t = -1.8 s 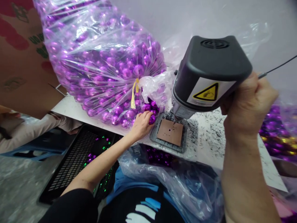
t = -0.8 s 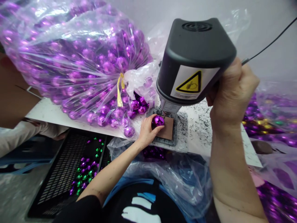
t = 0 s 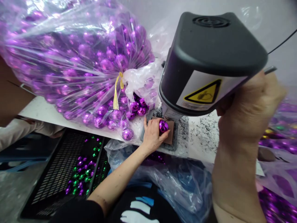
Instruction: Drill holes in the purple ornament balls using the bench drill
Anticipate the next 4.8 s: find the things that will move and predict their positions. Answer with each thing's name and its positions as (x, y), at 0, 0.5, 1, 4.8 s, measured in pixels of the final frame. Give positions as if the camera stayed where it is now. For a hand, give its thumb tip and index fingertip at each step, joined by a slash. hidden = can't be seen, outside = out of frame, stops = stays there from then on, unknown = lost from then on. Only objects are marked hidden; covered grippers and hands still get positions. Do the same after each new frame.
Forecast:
purple ornament ball: (127, 134) (127, 134) (127, 134) (146, 128)
drill lever with red knob: (255, 79) (232, 134) (219, 140) (249, 76)
left hand: (167, 129)/(163, 122) (167, 130)/(164, 122) (167, 130)/(163, 122) (150, 125)/(149, 122)
right hand: (249, 62)/(232, 92) (214, 126)/(210, 119) (203, 132)/(201, 122) (247, 58)/(225, 83)

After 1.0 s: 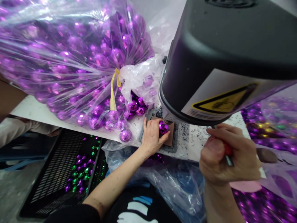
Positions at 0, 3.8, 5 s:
purple ornament ball: (125, 136) (144, 130) (163, 127)
drill lever with red knob: (226, 149) (269, 75) (274, 74)
left hand: (167, 131)/(163, 122) (149, 126)/(147, 122) (167, 130)/(163, 124)
right hand: (207, 137)/(205, 127) (271, 52)/(235, 82) (283, 48)/(238, 82)

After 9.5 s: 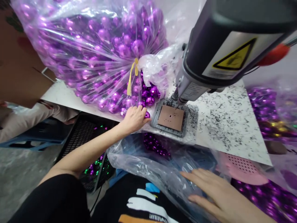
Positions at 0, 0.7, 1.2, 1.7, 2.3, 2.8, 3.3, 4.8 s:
purple ornament ball: (146, 115) (160, 111) (169, 114) (171, 112) (168, 110) (172, 114) stops
drill lever with red knob: (273, 55) (273, 55) (273, 55) (273, 55) (273, 55) (273, 55) (273, 55) (235, 113)
clear plastic collection bag: (162, 166) (170, 153) stops
left hand: (149, 117)/(143, 113) (165, 113)/(161, 107) (174, 119)/(172, 108) (175, 116)/(172, 107) (173, 115)/(170, 105) (176, 119)/(175, 109) stops
right hand: (189, 198)/(181, 175) (179, 162)/(171, 153) (175, 165)/(168, 158) (173, 162)/(167, 155) (173, 161)/(167, 154) (174, 161)/(169, 153) (248, 91)/(243, 81) (224, 105)/(219, 108)

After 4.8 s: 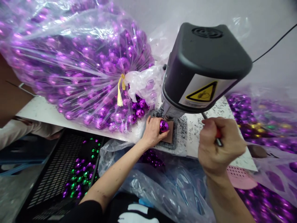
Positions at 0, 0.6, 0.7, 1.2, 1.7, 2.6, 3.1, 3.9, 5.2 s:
purple ornament ball: hidden hidden hidden hidden hidden (141, 112) (153, 125) (162, 125) (164, 126)
drill lever with red knob: (217, 133) (211, 136) (211, 136) (202, 137) (239, 94) (243, 83) (240, 81) (243, 81) (245, 81)
left hand: (168, 130)/(164, 122) (167, 130)/(164, 122) (167, 130)/(164, 123) (167, 130)/(164, 122) (167, 131)/(163, 121) (144, 116)/(142, 109) (153, 119)/(154, 122) (163, 130)/(163, 119) (168, 129)/(164, 121)
right hand: (207, 124)/(203, 126) (199, 126)/(197, 126) (199, 127)/(196, 126) (192, 128)/(191, 125) (237, 82)/(220, 96) (237, 61)/(226, 85) (240, 61)/(225, 85) (240, 63)/(224, 85) (242, 66)/(225, 88)

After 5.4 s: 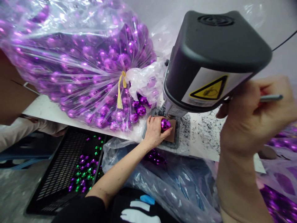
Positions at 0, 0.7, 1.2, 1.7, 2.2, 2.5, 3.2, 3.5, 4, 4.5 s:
drill lever with red knob: (246, 92) (220, 135) (216, 138) (212, 138) (211, 138) (210, 137) (208, 138) (205, 138) (197, 134) (252, 79)

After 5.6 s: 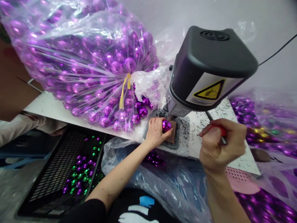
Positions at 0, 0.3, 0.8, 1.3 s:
purple ornament ball: (166, 126) (167, 126) (166, 125) (155, 171)
drill lever with red knob: (219, 131) (198, 135) (246, 96) (244, 84)
left hand: (170, 128)/(166, 121) (170, 129)/(166, 121) (170, 129)/(166, 121) (154, 132)/(152, 123)
right hand: (207, 128)/(209, 123) (193, 130)/(192, 126) (238, 89)/(220, 97) (246, 63)/(225, 88)

